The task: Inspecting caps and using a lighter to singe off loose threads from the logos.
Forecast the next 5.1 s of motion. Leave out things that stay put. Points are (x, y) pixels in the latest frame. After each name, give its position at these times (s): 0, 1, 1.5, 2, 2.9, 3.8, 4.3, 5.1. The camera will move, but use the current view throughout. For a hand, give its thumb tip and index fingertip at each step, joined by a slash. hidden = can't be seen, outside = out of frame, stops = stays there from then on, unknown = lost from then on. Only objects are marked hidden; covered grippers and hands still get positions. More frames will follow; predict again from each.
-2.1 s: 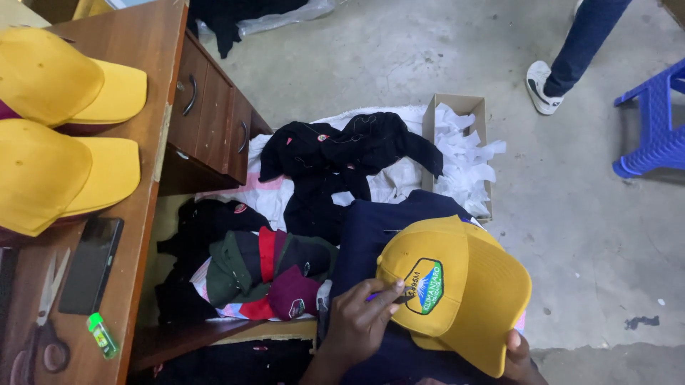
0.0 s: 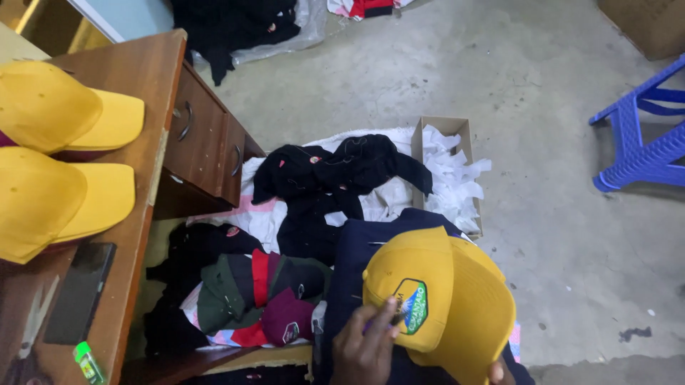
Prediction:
yellow cap with mountain logo: hidden (431, 296) (429, 296) (426, 296) (408, 291) (396, 293) stops
purple thread snips: (385, 322) (398, 320) (390, 317) (389, 316) (377, 311) (360, 319) stops
left hand: (391, 325)/(389, 297) (408, 324)/(407, 301) (394, 324)/(402, 300) (393, 326)/(400, 301) (382, 321)/(389, 298) (366, 327)/(371, 304) (367, 326)/(372, 305) (370, 323)/(374, 301)

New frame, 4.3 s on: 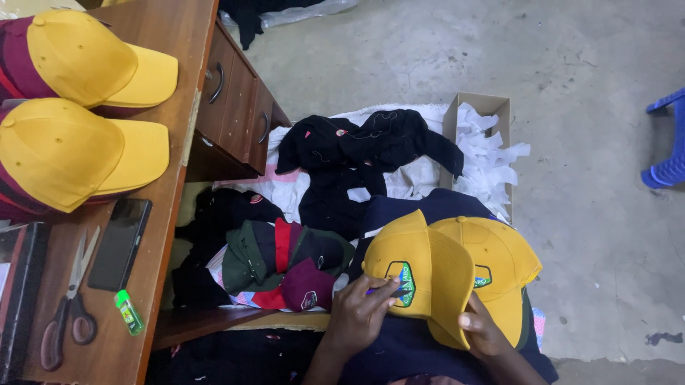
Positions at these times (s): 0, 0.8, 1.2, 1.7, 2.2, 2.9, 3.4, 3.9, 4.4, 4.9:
yellow cap with mountain logo: (417, 273) (422, 271) (423, 271) (423, 272) (422, 272) (432, 270) (435, 263) (385, 283) (272, 291) (272, 291)
yellow cap with logo and blue tag: (492, 272) (492, 272) (492, 272) (492, 272) (492, 272) (492, 272) (492, 272) (492, 272) (492, 272) (441, 264)
purple thread snips: (385, 292) (388, 289) (389, 288) (387, 285) (387, 285) (400, 281) (395, 335) (335, 279) (336, 263) (337, 249)
left hand: (389, 299)/(397, 280) (393, 296)/(399, 275) (394, 295)/(401, 275) (391, 291)/(403, 279) (391, 289)/(400, 275) (409, 284)/(413, 265) (409, 356)/(431, 360) (337, 261)/(346, 247) (229, 290)/(226, 290) (348, 244)/(354, 235)
right hand: (463, 322)/(445, 280) (463, 324)/(449, 280) (466, 322)/(449, 281) (467, 321)/(449, 281) (464, 325)/(450, 282) (475, 302)/(453, 285) (483, 292)/(456, 284) (464, 323)/(447, 304) (442, 330)/(432, 311) (460, 327)/(443, 311)

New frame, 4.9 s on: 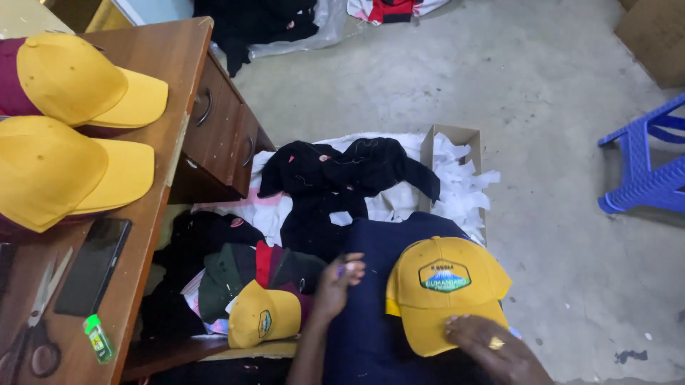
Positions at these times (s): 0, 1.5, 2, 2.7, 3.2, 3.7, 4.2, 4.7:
yellow cap with logo and blue tag: (446, 291) (434, 289) (437, 290) (428, 302) (397, 292) (380, 302) (368, 313) (381, 283)
purple thread snips: (342, 271) hidden (404, 304) (398, 307) (369, 297) (325, 308) (332, 289) (341, 323)
left hand: (354, 266)/(360, 257) (378, 264)/(377, 247) (413, 296)/(413, 291) (405, 305)/(405, 299) (384, 297)/(384, 299) (334, 299)/(333, 299) (334, 291)/(338, 287) (336, 277)/(338, 274)
right hand: (465, 357)/(448, 340) (439, 287)/(435, 286) (425, 303)/(422, 278) (446, 325)/(472, 292) (421, 331)/(421, 316) (427, 292)/(449, 259) (349, 382)/(351, 380) (383, 346)/(379, 344)

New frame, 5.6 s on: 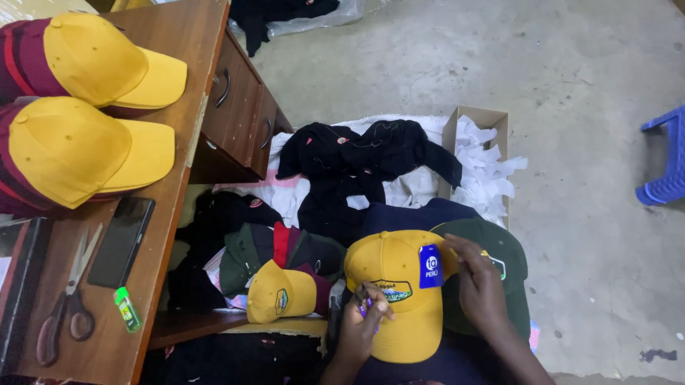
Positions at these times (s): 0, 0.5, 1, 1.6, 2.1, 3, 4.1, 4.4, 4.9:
yellow cap with logo and blue tag: (398, 291) (379, 307) (381, 304) (385, 300) stops
purple thread snips: (365, 303) (367, 310) (351, 293) (366, 301) (343, 304) (364, 309) (366, 305) (370, 303) (353, 299)
left hand: (384, 302)/(385, 305) (385, 308)/(386, 307) (363, 283)/(367, 282) (368, 308)/(363, 288) (353, 298)/(350, 279) (373, 312)/(363, 293) (375, 308)/(364, 293) (377, 307)/(368, 294) (363, 301)/(355, 292)
right hand: (461, 263)/(445, 245) (384, 312)/(370, 275) (384, 299)/(375, 291) (386, 283)/(385, 289) (387, 280)/(385, 284) (385, 284)/(383, 258) stops

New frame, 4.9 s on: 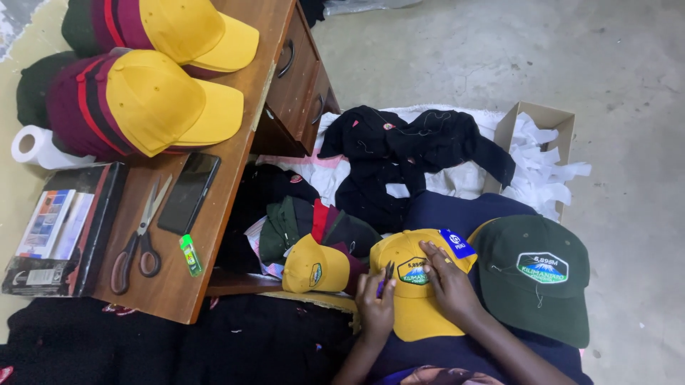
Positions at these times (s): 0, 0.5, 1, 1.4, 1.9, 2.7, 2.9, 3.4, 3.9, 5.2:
purple thread snips: (385, 279) (389, 278) (377, 278) (381, 280) (388, 272) (381, 273) (380, 270) (371, 263) (382, 276) (375, 248)
left hand: (395, 282)/(388, 273) (395, 282)/(392, 272) (392, 276)/(390, 266) (392, 280)/(391, 281) (393, 271)/(393, 272) (389, 268)/(390, 267) (390, 272)/(393, 272) (381, 262)/(384, 268) (391, 281)/(386, 261) (381, 244)/(387, 237)
right hand: (424, 267)/(424, 242) (425, 267)/(424, 242) (425, 269)/(424, 243) (424, 269)/(424, 244) (419, 269)/(419, 244) (413, 273)/(406, 254) (403, 273)/(394, 253) (400, 270)/(390, 256) (400, 263)/(395, 255) (407, 262)/(405, 260)

